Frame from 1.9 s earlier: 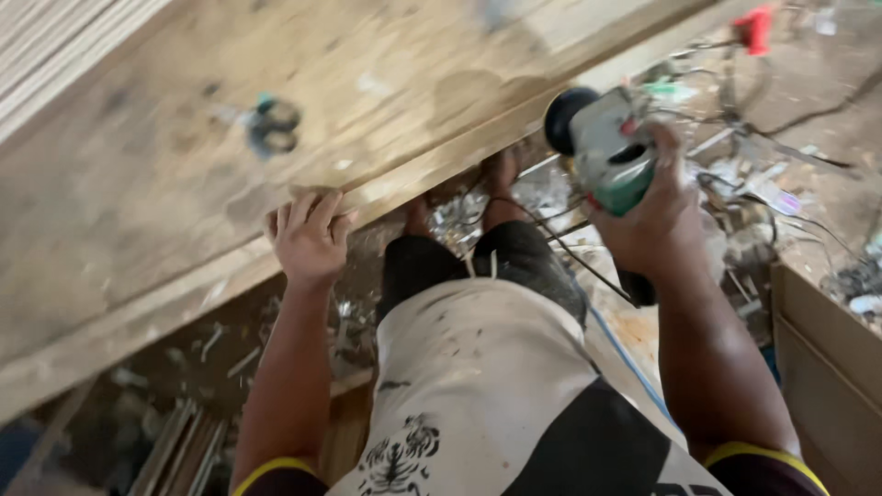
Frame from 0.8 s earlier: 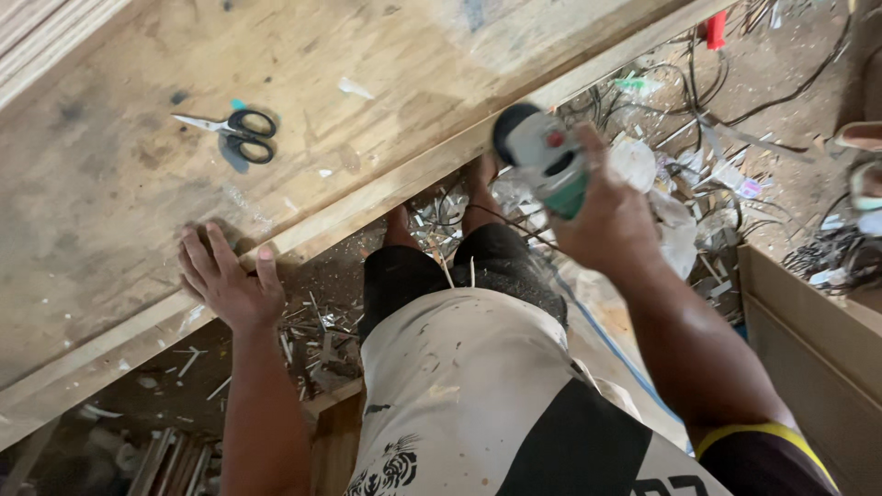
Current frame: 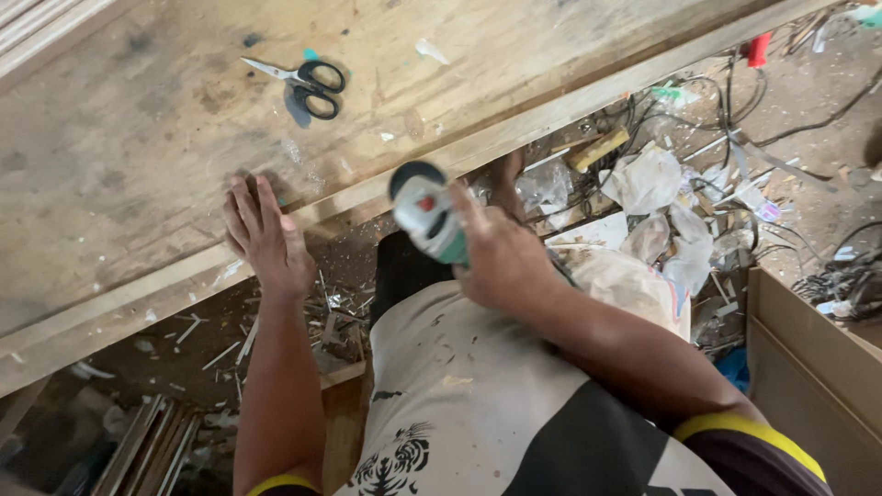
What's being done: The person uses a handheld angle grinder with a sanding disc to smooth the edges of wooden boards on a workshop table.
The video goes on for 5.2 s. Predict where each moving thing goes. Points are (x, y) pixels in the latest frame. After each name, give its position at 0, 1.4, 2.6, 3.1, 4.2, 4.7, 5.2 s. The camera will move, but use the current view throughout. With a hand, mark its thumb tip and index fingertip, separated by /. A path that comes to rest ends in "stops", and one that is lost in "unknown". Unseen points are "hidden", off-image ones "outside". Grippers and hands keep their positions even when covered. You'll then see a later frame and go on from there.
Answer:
green and silver angle grinder: (438, 225) outside outside (610, 158) outside (732, 94) outside
long thin wooden strip: (372, 189) (498, 147) (481, 141) (441, 152) (515, 119) (499, 127) (556, 107)
left hand: (283, 214)/(259, 176) (538, 132)/(536, 105) (460, 157)/(459, 134) (396, 165)/(378, 145) (434, 108)/(414, 87) (428, 115)/(405, 95) (522, 87)/(511, 63)
right hand: (464, 266)/(460, 183) outside outside (610, 199)/(636, 124) outside (748, 139)/(774, 48) outside

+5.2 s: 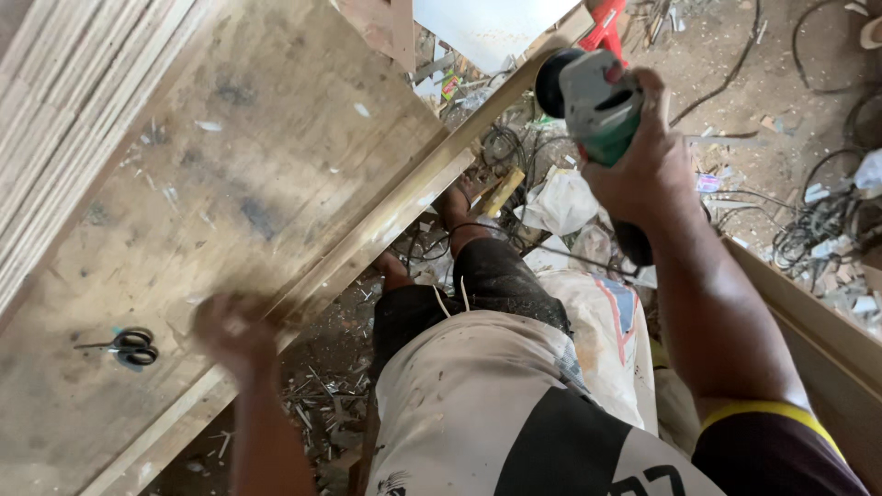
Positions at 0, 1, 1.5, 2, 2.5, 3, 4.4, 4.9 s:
green and silver angle grinder: (606, 127) (598, 114) (604, 104) (456, 215) (614, 98) (576, 122) (518, 151) (700, 112)
long thin wooden strip: (303, 292) (312, 284) (316, 279) (304, 286) (315, 277) (302, 290) (325, 267) (391, 215)
left hand: (259, 297)/(239, 288) (368, 252)/(343, 233) (367, 253)/(343, 233) (350, 248)/(342, 231) (354, 246)/(343, 231) (355, 248)/(342, 234) (351, 243)/(344, 228) (442, 181)/(426, 168)
right hand: (571, 162)/(613, 79) (588, 165)/(616, 77) (585, 152)/(619, 66) (492, 246)/(473, 174) (595, 151)/(629, 62) (561, 169)/(585, 82) (534, 197)/(529, 109) (679, 118)/(709, 54)

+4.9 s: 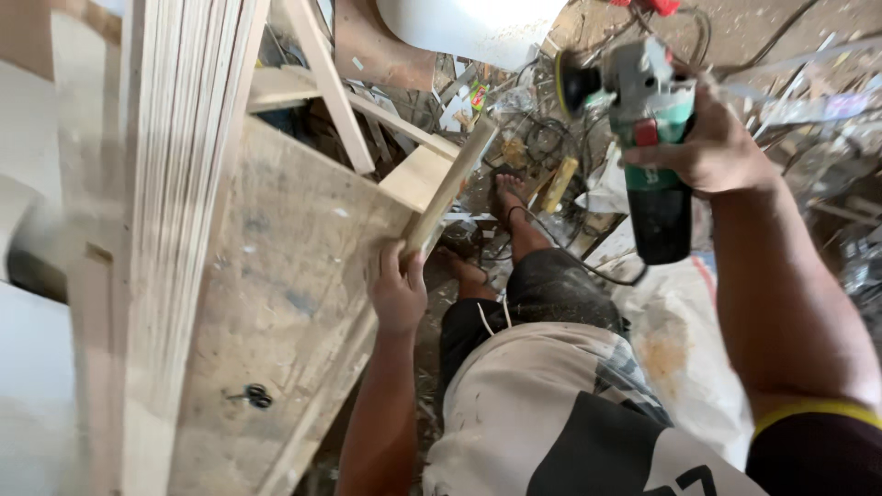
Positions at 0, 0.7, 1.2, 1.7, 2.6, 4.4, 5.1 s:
green and silver angle grinder: (653, 138) (607, 133) (608, 119) (598, 115) (607, 221) (504, 419) (523, 430)
long thin wooden strip: (379, 296) (386, 286) (385, 293) (387, 292) (382, 286) hidden (501, 461)
left hand: (419, 253)/(405, 244) (419, 255)/(401, 251) (424, 257)/(405, 252) (423, 258)/(405, 253) (425, 282)/(383, 256) unknown
right hand: (629, 150)/(648, 72) (604, 164)/(568, 96) (618, 151)/(574, 78) (607, 147)/(561, 71) (570, 224)/(591, 189) (485, 412)/(511, 389) (513, 434)/(553, 400)

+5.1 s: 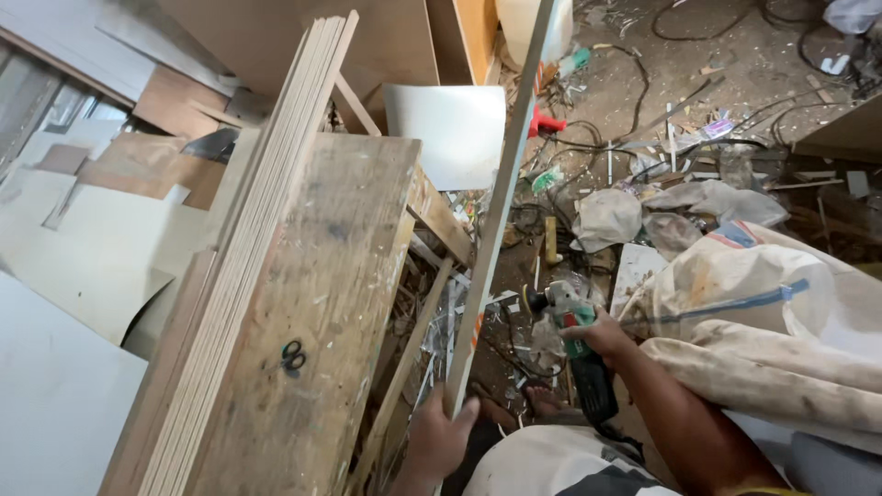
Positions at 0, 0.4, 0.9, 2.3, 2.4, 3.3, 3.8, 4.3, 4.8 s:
green and silver angle grinder: (579, 342) (568, 344) (560, 342) (578, 336) (580, 337) (513, 372) (504, 386) (519, 452) outside
long thin wooden strip: (499, 207) (405, 271) outside (244, 361) (284, 369) (345, 297) (353, 319) (339, 305) outside
left hand: (475, 397)/(458, 405) (453, 204)/(432, 219) (241, 401)/(235, 417) (208, 487)/outside (243, 447)/(253, 434) (326, 364)/(334, 366) (326, 412)/(325, 407) (321, 389)/(316, 383) outside
right hand: (560, 325)/(595, 304) (545, 335)/(569, 306) (532, 340)/(555, 314) (560, 337)/(576, 315) (556, 337)/(582, 313) (485, 361)/(518, 341) (484, 371)/(514, 354) (489, 441)/(537, 417) outside

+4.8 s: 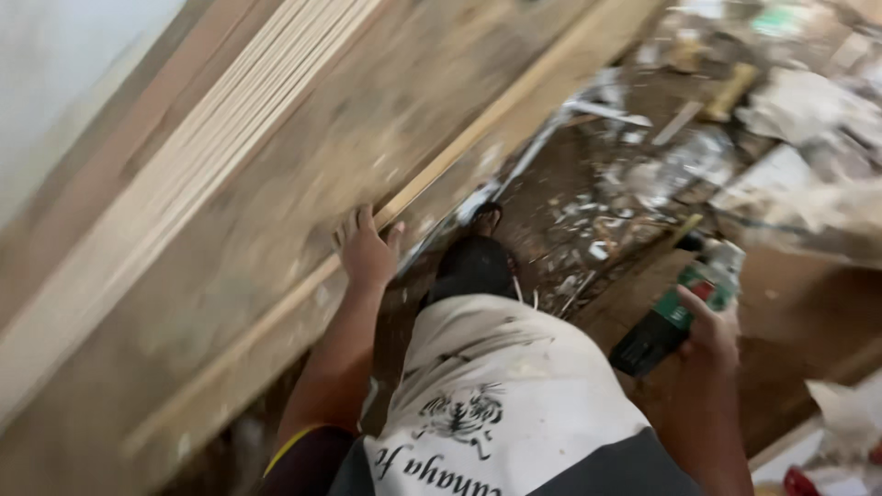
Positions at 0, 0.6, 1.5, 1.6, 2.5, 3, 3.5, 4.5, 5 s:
green and silver angle grinder: (685, 303) (521, 366) outside outside outside (177, 495) outside outside outside
long thin wooden strip: (434, 172) (354, 290) (220, 418) (216, 416) (178, 446) (184, 445) (169, 451) (175, 446) (165, 450)
left hand: (400, 224)/(366, 205) (179, 418)/(181, 413) (146, 471)/(159, 470) (153, 470)/(162, 466) (135, 477)/(158, 471) (136, 477)/(162, 467) (130, 479)/(156, 470) stops
right hand: (675, 287)/(698, 278) (510, 350)/(532, 328) outside outside outside outside/(164, 484) outside outside outside

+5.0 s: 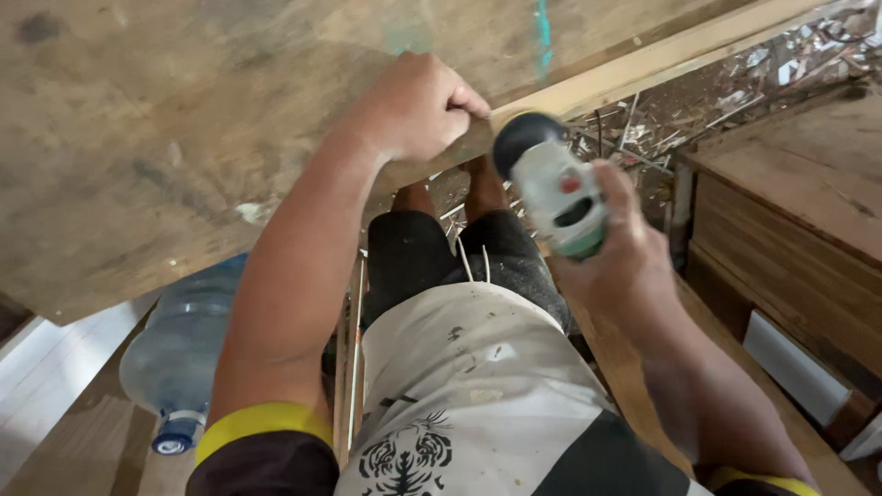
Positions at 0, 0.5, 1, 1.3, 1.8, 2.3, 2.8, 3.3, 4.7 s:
green and silver angle grinder: (558, 200) (664, 163) (566, 191) (589, 179) (875, 92) (749, 128) (656, 153) outside (815, 99)
long thin wooden strip: (648, 62) (636, 65) (653, 61) (668, 55) (683, 47) (737, 25) (763, 18) outside outside
left hand: (447, 114)/(487, 118) (445, 118)/(481, 121) (447, 112)/(481, 115) (466, 121)/(490, 106) (496, 124)/(482, 117) (494, 115)/(488, 109) (495, 120)/(485, 111) (471, 126)/(466, 116) (496, 119)/(476, 114)
right hand: (560, 246)/(609, 164) (631, 205)/(705, 138) (570, 244)/(616, 157) (585, 232)/(626, 148) (815, 144)/outside (716, 171)/(808, 81) (653, 210)/(693, 116) (870, 118)/outside (790, 168)/(864, 55)

